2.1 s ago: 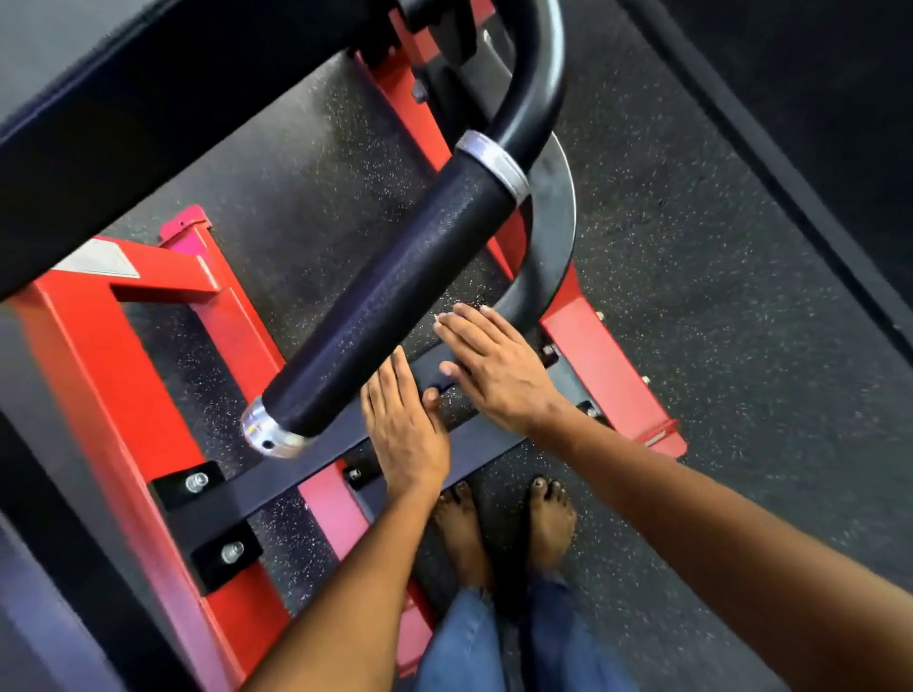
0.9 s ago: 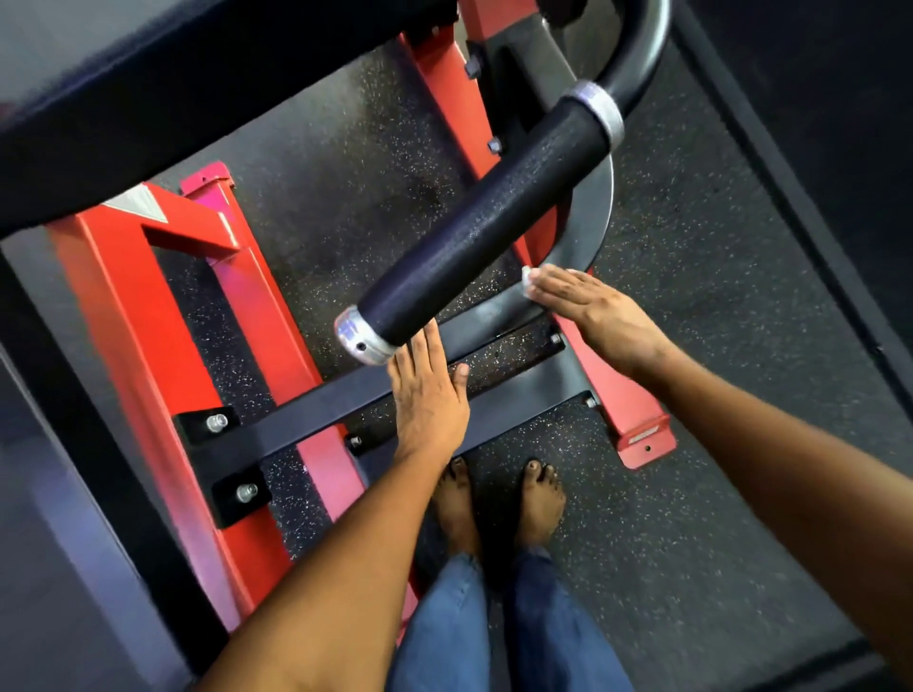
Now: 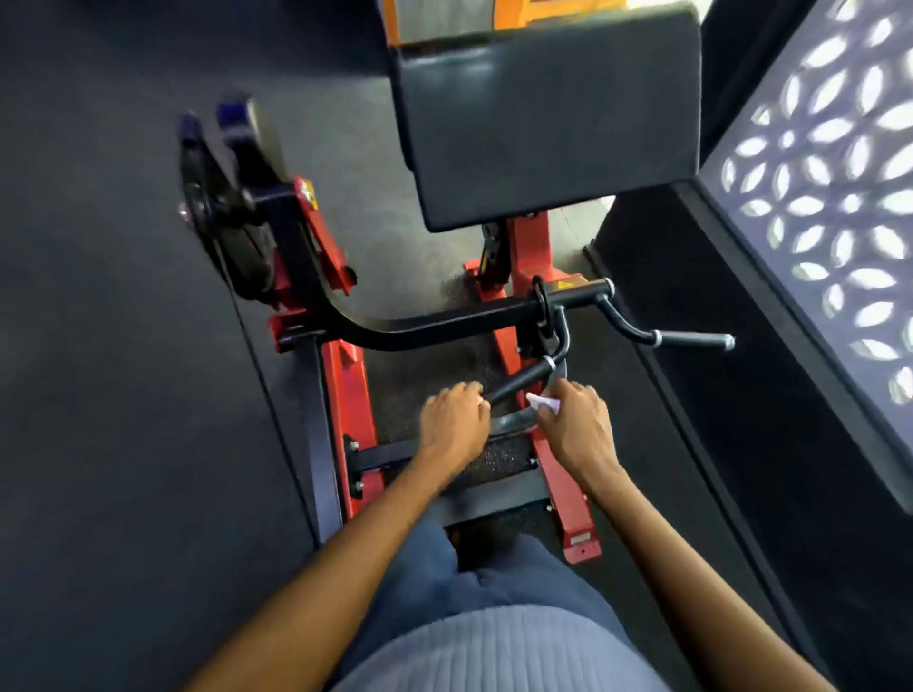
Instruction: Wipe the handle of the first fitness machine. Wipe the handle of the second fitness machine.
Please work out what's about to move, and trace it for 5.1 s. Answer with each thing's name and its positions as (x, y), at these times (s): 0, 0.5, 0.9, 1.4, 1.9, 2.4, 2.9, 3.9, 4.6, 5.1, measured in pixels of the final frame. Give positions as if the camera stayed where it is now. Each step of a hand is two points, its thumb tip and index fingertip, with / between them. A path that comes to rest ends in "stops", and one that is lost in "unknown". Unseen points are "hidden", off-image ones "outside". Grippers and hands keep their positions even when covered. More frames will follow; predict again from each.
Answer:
small white wipe: (544, 402) (482, 340) (420, 428) outside outside hidden hidden hidden hidden hidden
left hand: (481, 395)/(477, 387) (421, 355)/(411, 350) (376, 488)/(354, 477) outside outside unknown
right hand: (540, 399)/(552, 411) (482, 334)/(487, 336) (421, 422)/(431, 423) outside outside unknown

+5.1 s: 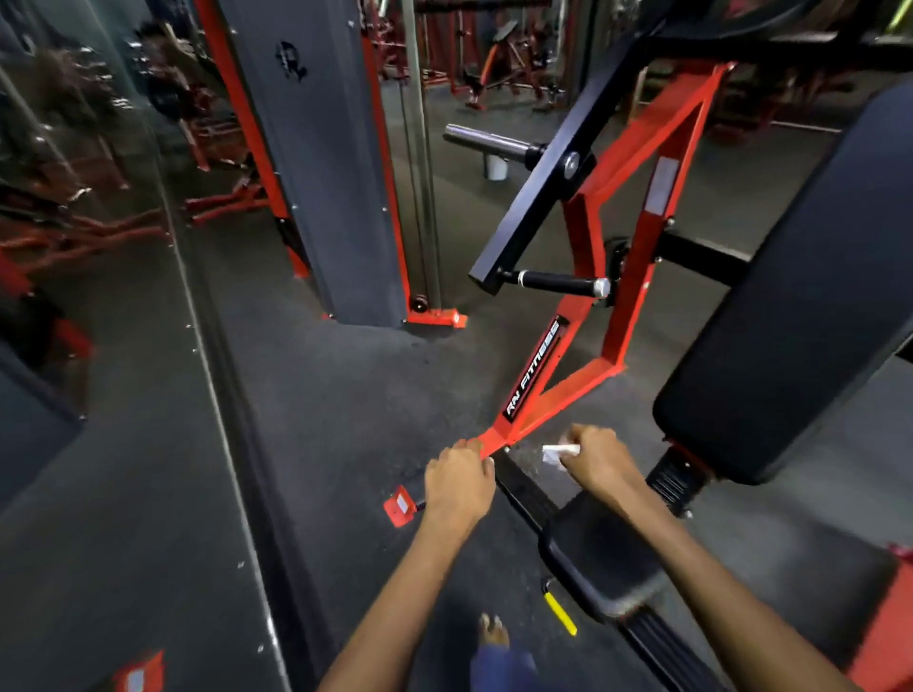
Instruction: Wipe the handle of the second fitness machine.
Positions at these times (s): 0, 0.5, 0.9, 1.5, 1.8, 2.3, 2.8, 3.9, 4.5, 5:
small white wipe: (559, 454) (550, 300) (582, 269) (552, 263) (539, 261) (539, 269) (603, 277) (503, 292) (541, 292) (597, 294)
left hand: (485, 455)/(479, 450) (490, 305)/(492, 299) (515, 249)/(521, 225) (516, 237)/(523, 218) stops
right hand: (561, 456)/(566, 455) (549, 303)/(548, 299) (583, 278)/(584, 263) (553, 296)/(569, 278) (545, 282)/(543, 259) (528, 282)/(535, 276) (587, 311)/(602, 273) (506, 312)/(508, 286) (536, 292)/(540, 284) (595, 294)/(600, 281)

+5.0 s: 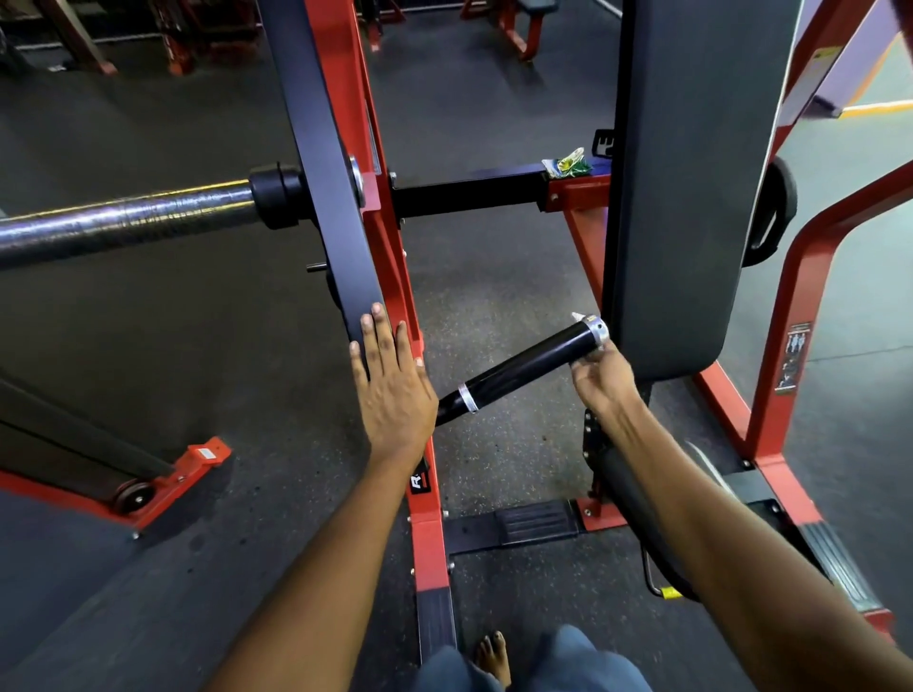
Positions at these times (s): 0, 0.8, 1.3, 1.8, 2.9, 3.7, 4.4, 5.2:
small white wipe: (588, 340) (598, 376) (581, 339) (564, 302) (456, 380) (513, 429) (489, 411) (815, 489)
left hand: (410, 357)/(389, 321) (408, 359)/(389, 321) (407, 359)/(390, 324) (408, 358)/(384, 317) (409, 357)/(385, 320) (408, 356)/(387, 321) (409, 361)/(388, 323) (655, 436)/(630, 399)
right hand: (582, 340)/(573, 321) (592, 384)/(588, 391) (494, 408)/(494, 405) (580, 319)/(569, 299) (494, 401)/(460, 383) (555, 444)/(517, 419) (487, 425)/(474, 406) (822, 495)/(818, 509)

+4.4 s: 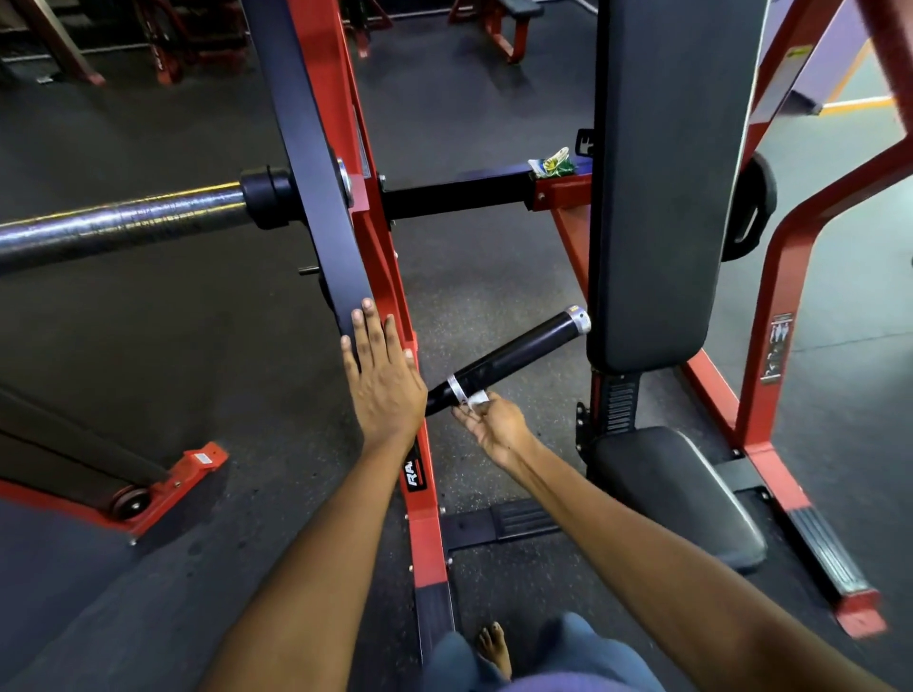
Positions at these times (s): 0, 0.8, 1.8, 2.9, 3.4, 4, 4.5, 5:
small white wipe: (478, 399) (780, 458) outside outside outside outside outside outside
left hand: (398, 353)/(378, 317) (632, 415)/(609, 382) outside outside outside outside outside outside
right hand: (476, 414)/(463, 395) (787, 464)/(782, 476) outside outside outside outside outside outside

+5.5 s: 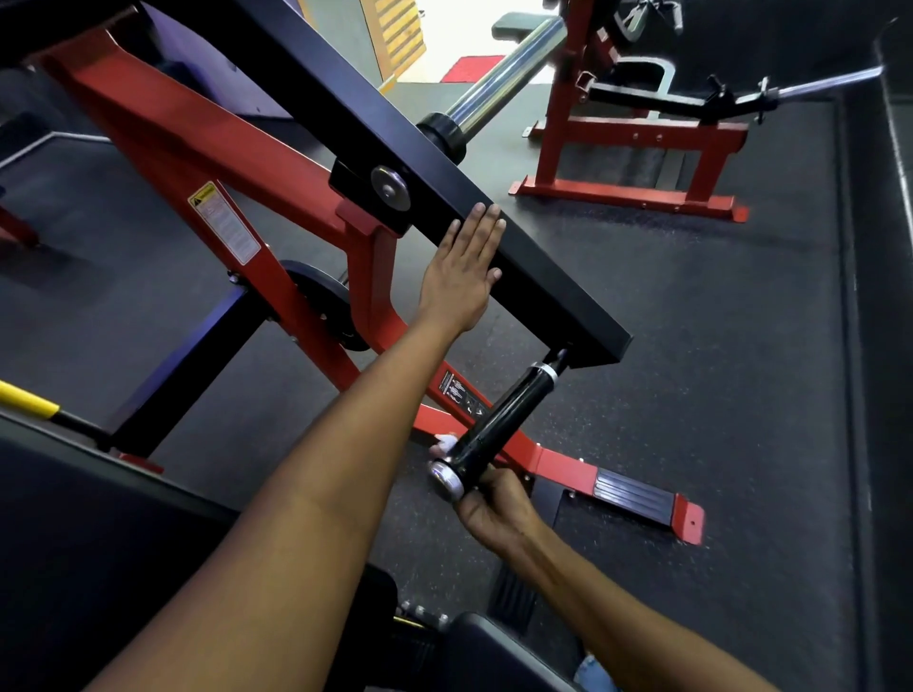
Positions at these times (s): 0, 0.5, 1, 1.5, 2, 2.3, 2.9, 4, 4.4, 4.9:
small white wipe: (445, 444) (563, 370) (494, 384) (519, 366) (541, 350) (545, 365) (552, 394) hidden hidden (551, 398)
left hand: (495, 261)/(494, 211) (498, 265)/(494, 213) (483, 257)/(486, 208) (474, 263)/(476, 214) stops
right hand: (460, 477)/(440, 447) (569, 385)/(557, 358) (520, 411)/(490, 382) (436, 447)/(445, 450) (554, 350)/(535, 346) (490, 439)/(465, 421) (552, 401)/(550, 391) (503, 424)/(468, 412) (479, 446)/(447, 438) (549, 403)/(542, 390)

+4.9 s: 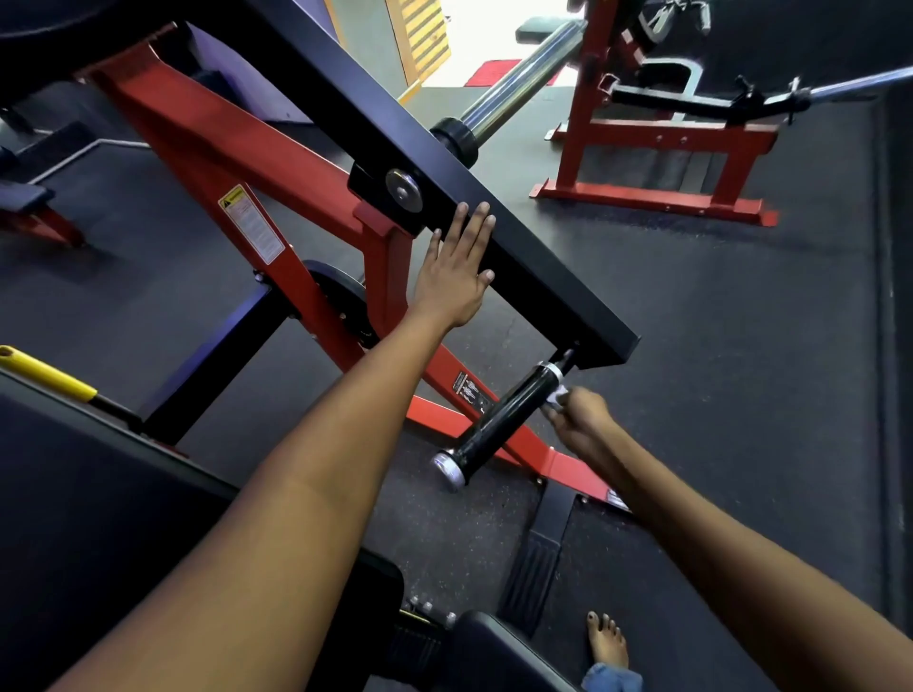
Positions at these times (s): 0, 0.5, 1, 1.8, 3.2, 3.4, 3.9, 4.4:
small white wipe: (556, 397) (522, 431) (458, 422) (510, 467) outside outside outside outside
left hand: (486, 268)/(484, 214) (484, 269)/(485, 216) (486, 269)/(485, 216) (488, 267)/(484, 213) (759, 512)/(722, 450) outside/(888, 469) outside outside
right hand: (554, 401)/(547, 388) (525, 429)/(513, 425) (501, 453)/(460, 417) (538, 468)/(509, 455) outside outside outside outside

